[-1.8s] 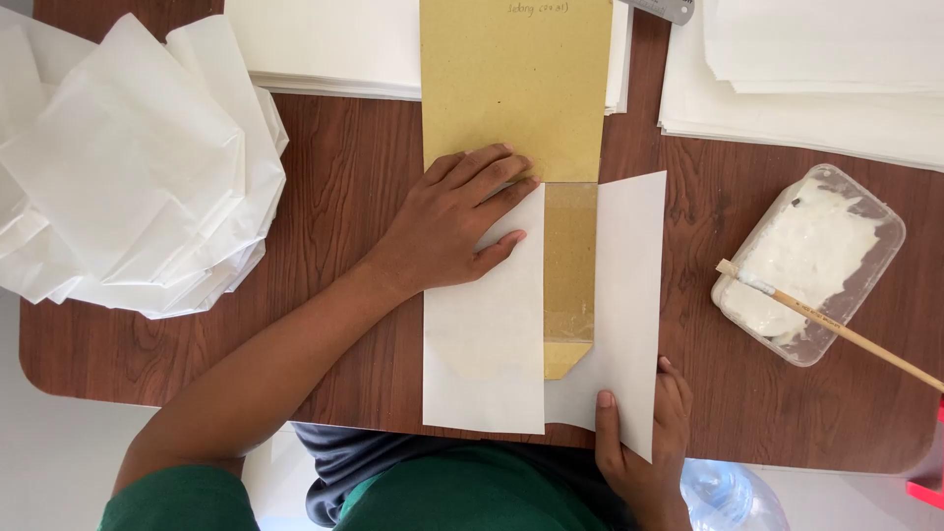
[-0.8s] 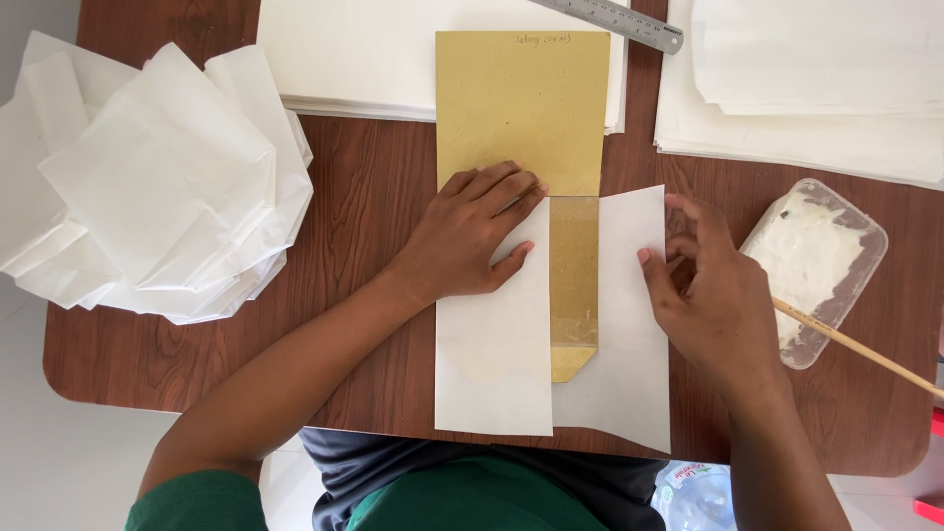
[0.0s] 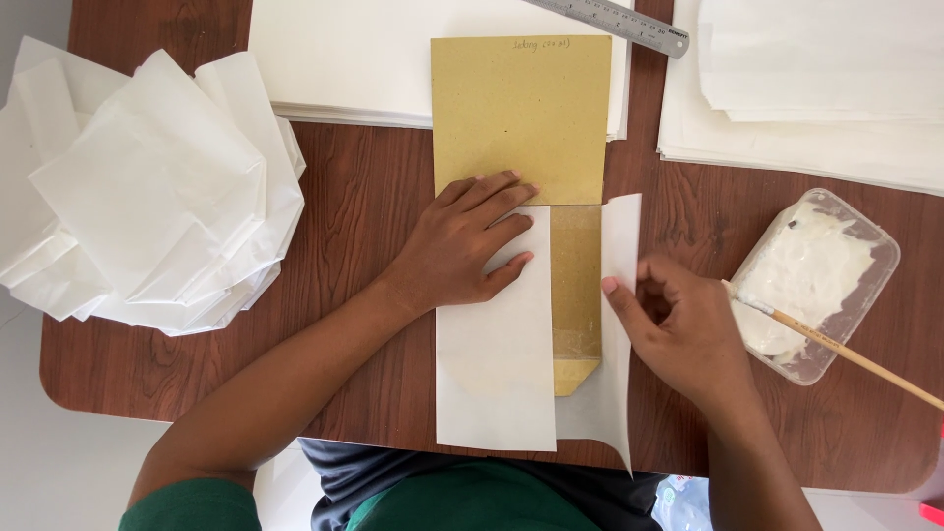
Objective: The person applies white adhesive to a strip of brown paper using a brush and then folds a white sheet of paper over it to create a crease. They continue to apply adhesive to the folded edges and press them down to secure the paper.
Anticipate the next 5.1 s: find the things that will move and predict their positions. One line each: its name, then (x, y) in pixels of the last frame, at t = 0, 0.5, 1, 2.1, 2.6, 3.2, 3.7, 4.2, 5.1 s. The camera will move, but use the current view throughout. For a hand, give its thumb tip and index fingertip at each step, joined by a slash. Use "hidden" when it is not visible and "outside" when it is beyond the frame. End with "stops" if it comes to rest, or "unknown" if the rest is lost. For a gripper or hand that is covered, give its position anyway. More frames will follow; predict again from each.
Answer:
white paper sheet: (538, 327) (521, 328) (518, 329) (504, 330) (510, 330) (507, 336) (503, 332) stops
left hand: (525, 253)/(530, 224) (515, 250)/(541, 209) (516, 253)/(531, 233) (504, 215)/(517, 220) (500, 213)/(517, 223) (503, 244)/(521, 224) (536, 276)/(534, 222) (521, 260)/(533, 224) (513, 244)/(528, 221)
right hand: (614, 285)/(623, 298) (558, 289)/(557, 291) (558, 282)/(546, 278) (483, 527)/(459, 431) (521, 317)/(542, 254) outside/(383, 448) (552, 295)/(580, 225) (472, 495)/(463, 398) (481, 451)/(504, 360)

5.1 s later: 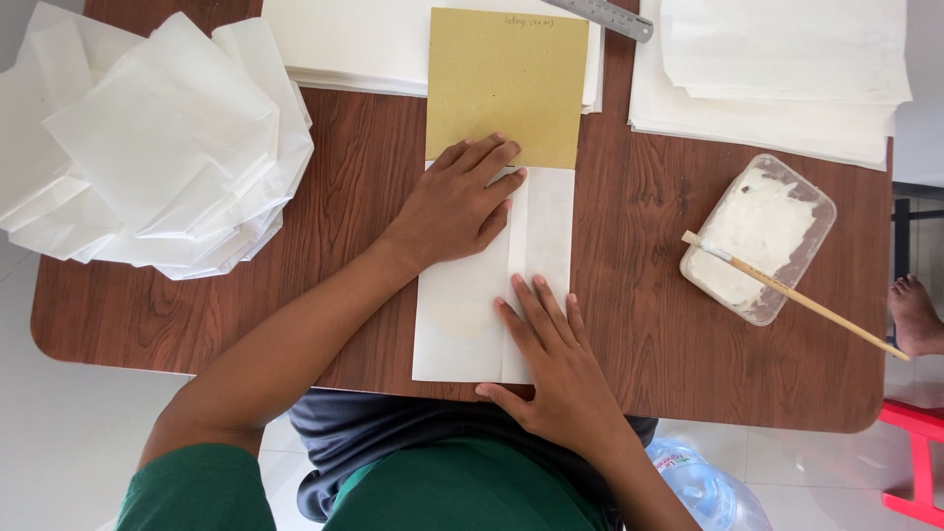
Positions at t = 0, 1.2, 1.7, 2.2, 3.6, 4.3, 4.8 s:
white paper sheet: (494, 274) (487, 276) (487, 279) (488, 280) (523, 264) stops
wooden glue brush: (795, 295) (795, 295) (795, 295) (795, 295) (821, 294) outside outside
left hand: (504, 199)/(518, 179) (511, 206)/(508, 182) (503, 195)/(510, 175) (489, 208)/(496, 190) (500, 209)/(513, 182) (509, 211)/(525, 184) (509, 209)/(522, 183)
right hand: (475, 387)/(497, 299) (500, 310)/(514, 249) (489, 412)/(480, 374) (508, 410)/(543, 381) (879, 296)/(832, 294) outside outside

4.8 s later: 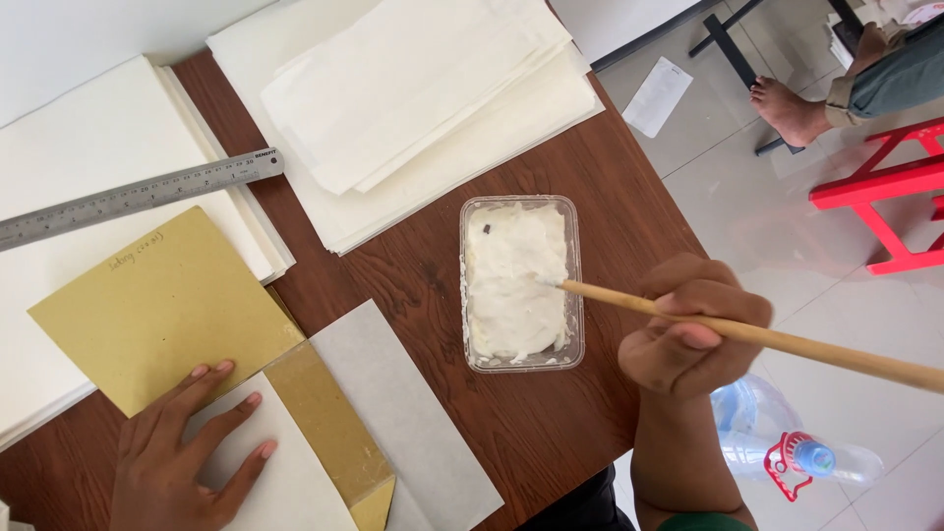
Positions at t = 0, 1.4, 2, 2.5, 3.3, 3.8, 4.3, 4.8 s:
wooden glue brush: (745, 333) outside outside (182, 524) outside outside outside outside
left hand: (264, 431)/(255, 402) (320, 507)/(237, 391) outside/(225, 392) stops
right hand: (703, 330)/(690, 304) (345, 485)/(404, 426) outside (286, 461)/(309, 447) (305, 521)/(357, 479) (288, 512)/(360, 473) outside/(357, 509) outside

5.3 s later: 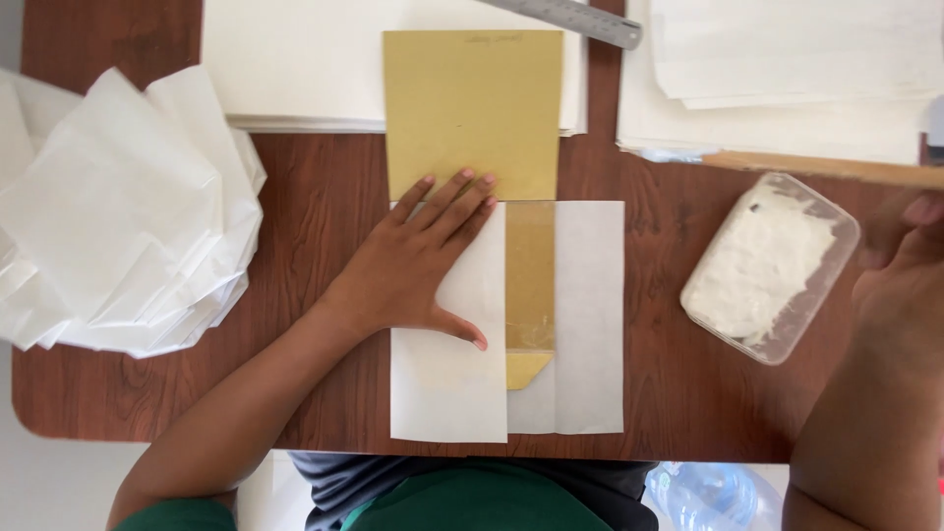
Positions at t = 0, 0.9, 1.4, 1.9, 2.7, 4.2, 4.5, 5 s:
wooden glue brush: (811, 168) outside outside outside (855, 215) (626, 334) (690, 264) (679, 294)
left hand: (485, 353)/(492, 199) (467, 270)/(487, 212) (461, 271)/(473, 223) (465, 271)/(479, 223) (481, 334)/(492, 202) (476, 341)/(488, 192) stops
right hand: outside/(927, 220) outside outside outside (875, 202)/(830, 209) (570, 312)/(584, 295) (622, 270)/(611, 264) (611, 272)/(613, 266)

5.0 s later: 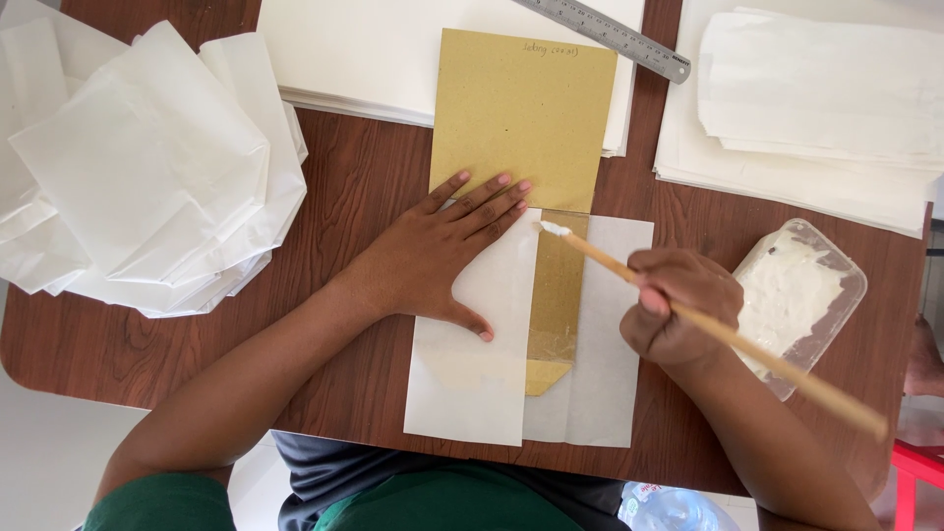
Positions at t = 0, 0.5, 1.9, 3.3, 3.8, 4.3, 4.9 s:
wooden glue brush: (708, 324) (709, 339) (688, 332) (697, 233) (630, 421) (674, 334) (680, 353)
left hand: (493, 345)/(525, 201) (494, 347)/(525, 201) (494, 346)/(516, 214) (494, 363)/(520, 208) stops
right hand: (647, 294)/(640, 289) (641, 320)/(629, 303) (630, 316)/(618, 297) (650, 243)/(630, 260) (578, 398)/(587, 368) (625, 304)/(621, 290) (616, 332)/(613, 311)

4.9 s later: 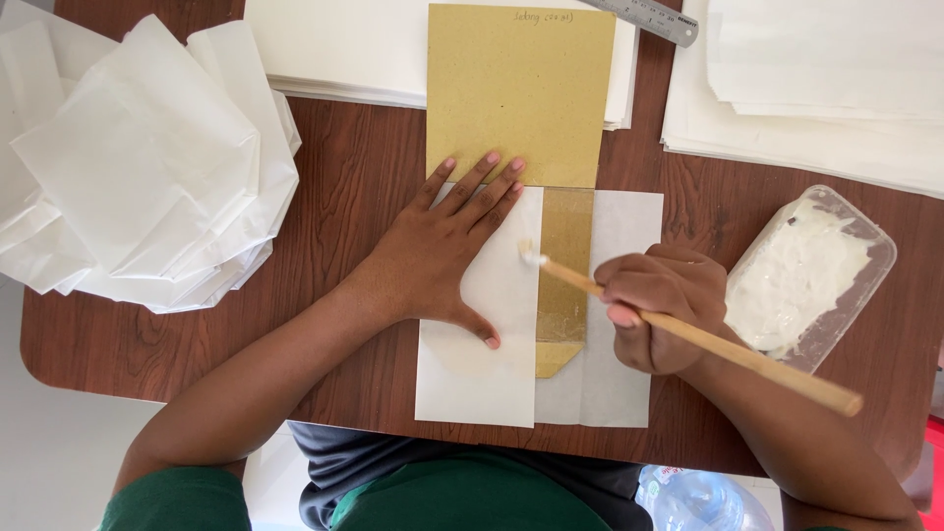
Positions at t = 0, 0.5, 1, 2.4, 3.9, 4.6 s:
wooden glue brush: (687, 330) (699, 230) (635, 421) hidden outside (756, 439)
left hand: (497, 354)/(519, 184) (498, 355)/(521, 185) (499, 358)/(521, 184) (510, 262)/(531, 197) (501, 332)/(515, 208) (507, 365)/(520, 198)
right hand: (619, 311)/(616, 289) (636, 248)/(622, 247) (579, 401)/(588, 371) unknown

